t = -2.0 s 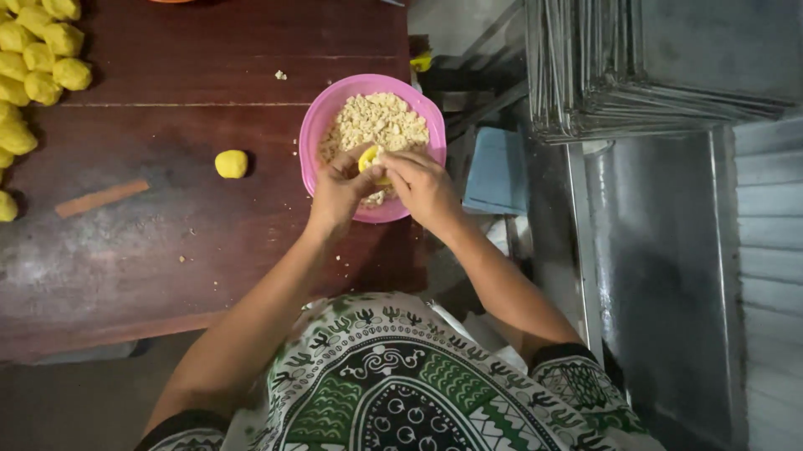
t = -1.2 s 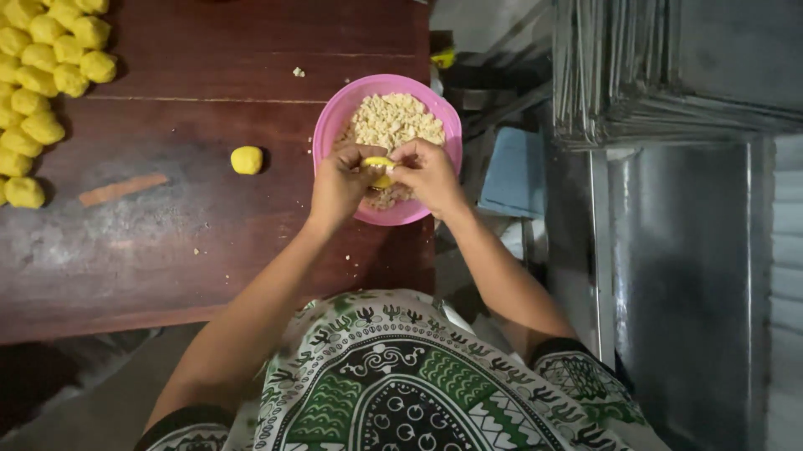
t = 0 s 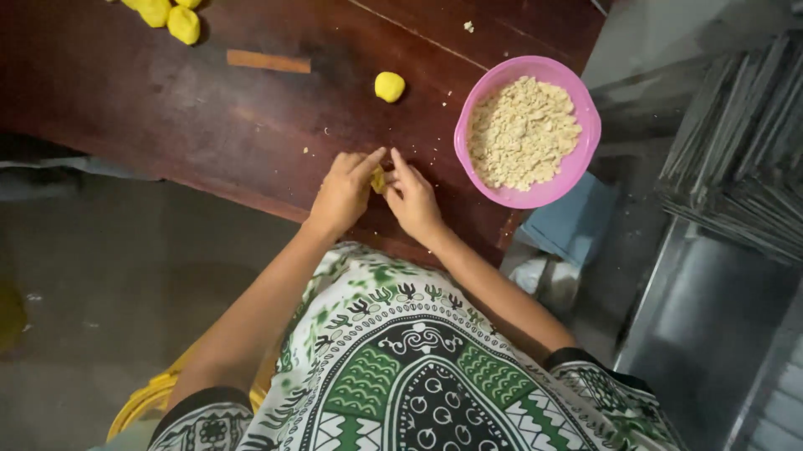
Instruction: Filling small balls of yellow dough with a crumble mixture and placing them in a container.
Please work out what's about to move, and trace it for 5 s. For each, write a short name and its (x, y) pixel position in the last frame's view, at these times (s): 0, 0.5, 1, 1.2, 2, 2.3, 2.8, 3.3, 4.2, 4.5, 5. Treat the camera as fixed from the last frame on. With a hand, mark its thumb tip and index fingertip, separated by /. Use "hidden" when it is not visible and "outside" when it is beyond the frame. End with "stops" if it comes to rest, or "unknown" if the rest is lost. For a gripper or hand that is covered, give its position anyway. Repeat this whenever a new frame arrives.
yellow dough ball: (378, 180) (377, 174) (374, 180) (389, 183) (432, 72) stops
yellow dough ball: hidden hidden hidden hidden hidden (332, 110) (347, 154) (447, 196) (494, 190) stops
yellow dough ball: hidden hidden hidden hidden outside outside outside (393, 129) hidden hidden (376, 155)
left hand: (366, 179)/(379, 153) (365, 182)/(366, 175) (373, 177)/(365, 156) (385, 191)/(390, 181) outside (311, 123)/(324, 108) (291, 4)/outside (394, 153)/(403, 124) (409, 126)/(400, 76) (414, 125)/(405, 77) (372, 154)/(365, 131)
right hand: (388, 188)/(389, 156) (381, 182)/(380, 173) (401, 190)/(397, 176) (430, 206)/(426, 193) (439, 198)/(435, 186) (399, 177)/(395, 167) (389, 194)/(389, 171) (437, 208)/(438, 190) (506, 222)/(506, 212) (536, 213)/(537, 206) (521, 139)/(521, 129)

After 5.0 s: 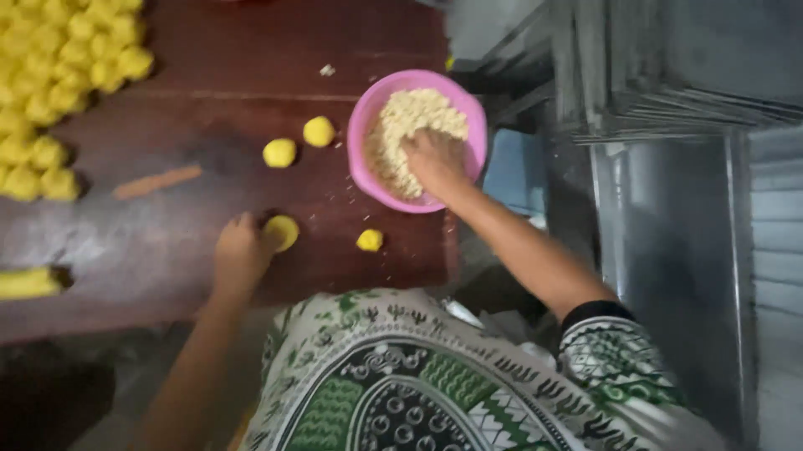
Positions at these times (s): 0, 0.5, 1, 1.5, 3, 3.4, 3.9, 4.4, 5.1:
yellow dough ball: (370, 241) (370, 241) (370, 241) (370, 241) (370, 241) (370, 241) (370, 241) (370, 241) (340, 254)
yellow dough ball: (280, 232) (340, 185) (387, 154) (384, 157) (391, 163) (369, 178) (266, 251) (251, 257) (257, 249)
left hand: (280, 230)/(263, 214) (326, 174)/(335, 171) (390, 161)/(384, 137) (381, 161)/(378, 136) (386, 169)/(385, 146) (361, 183)/(361, 158) (276, 248)/(269, 233) (268, 260)/(259, 244) (272, 257)/(258, 241)
right hand: (410, 155)/(406, 146) (414, 150)/(410, 142) (404, 162)/(396, 139) (413, 164)/(412, 131) (399, 175)/(394, 154) (378, 184)/(370, 163) (288, 245)/(277, 232) (281, 252)/(277, 243) (342, 253)/(334, 243)

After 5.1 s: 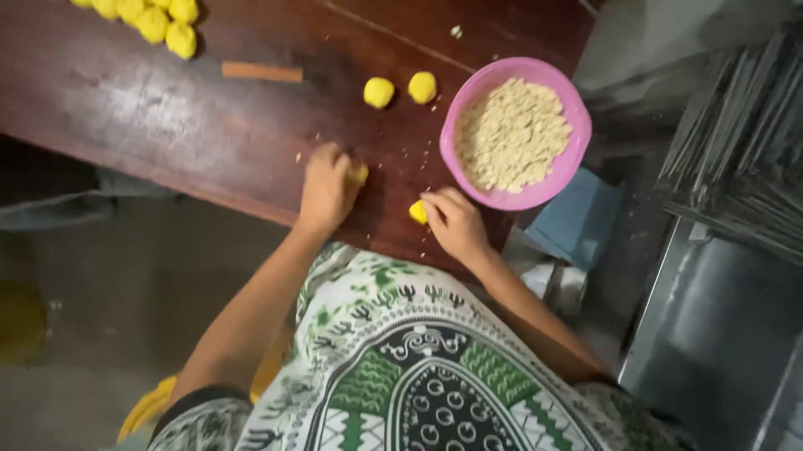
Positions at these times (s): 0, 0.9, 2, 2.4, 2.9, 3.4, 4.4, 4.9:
yellow dough ball: (419, 212) (380, 171) (362, 189) (367, 187) (372, 184) (427, 159) (518, 152) (520, 152)
yellow dough ball: (359, 174) (334, 60) stops
left hand: (356, 189)/(352, 169) (336, 148)/(345, 124) (413, 150)/(409, 102) (392, 163)/(394, 128) (365, 182)/(360, 168) (423, 150)/(421, 147) (508, 157)/(519, 137) (505, 159)/(513, 135)
right hand: (426, 211)/(423, 199) (380, 186)/(383, 153) (499, 233)/(499, 226) (500, 169)/(506, 136) (492, 181)/(485, 169) (513, 160)/(507, 151) (538, 160)/(543, 137) (514, 166)/(519, 147)

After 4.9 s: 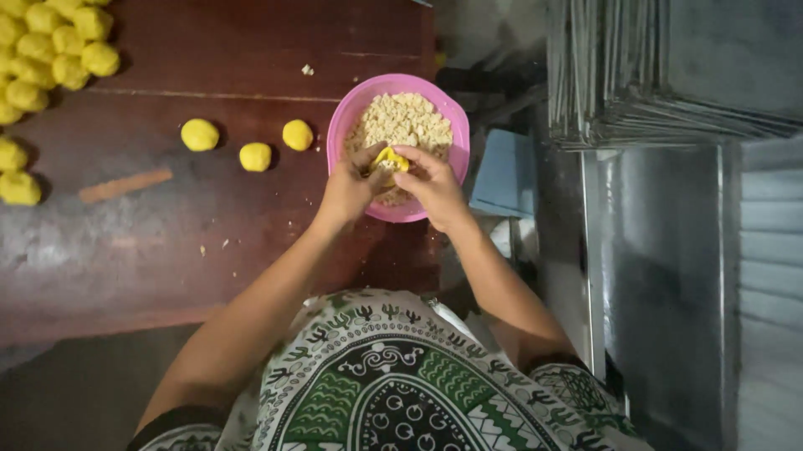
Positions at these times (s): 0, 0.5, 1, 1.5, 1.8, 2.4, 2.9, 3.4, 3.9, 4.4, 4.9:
yellow dough ball: (389, 164) (303, 211) (258, 254) (255, 253) (256, 252) (235, 175) (215, 104) stops
yellow dough ball: (19, 189) (19, 189) (19, 189) (19, 189) (19, 189) (19, 189) (30, 183) (140, 216) (234, 244) (250, 220) (269, 194)
left hand: (384, 171)/(384, 145) (300, 227)/(285, 187) (248, 275)/(234, 237) (257, 260)/(254, 247) (250, 252)/(242, 238) (242, 143)/(229, 111) (18, 199)/outside (235, 217)/(205, 183) (246, 181)/(216, 145) (254, 218)/(230, 179) (260, 182)/(257, 175)
right hand: (396, 174)/(395, 155) (312, 215)/(302, 196) (280, 255)/(269, 230) (273, 253)/(268, 245) (276, 251)/(269, 244) (318, 259)/(310, 251) (308, 251)/(301, 243) (331, 247)/(322, 240) (376, 223)/(369, 214) (381, 149)/(369, 129) (385, 139)/(382, 128)

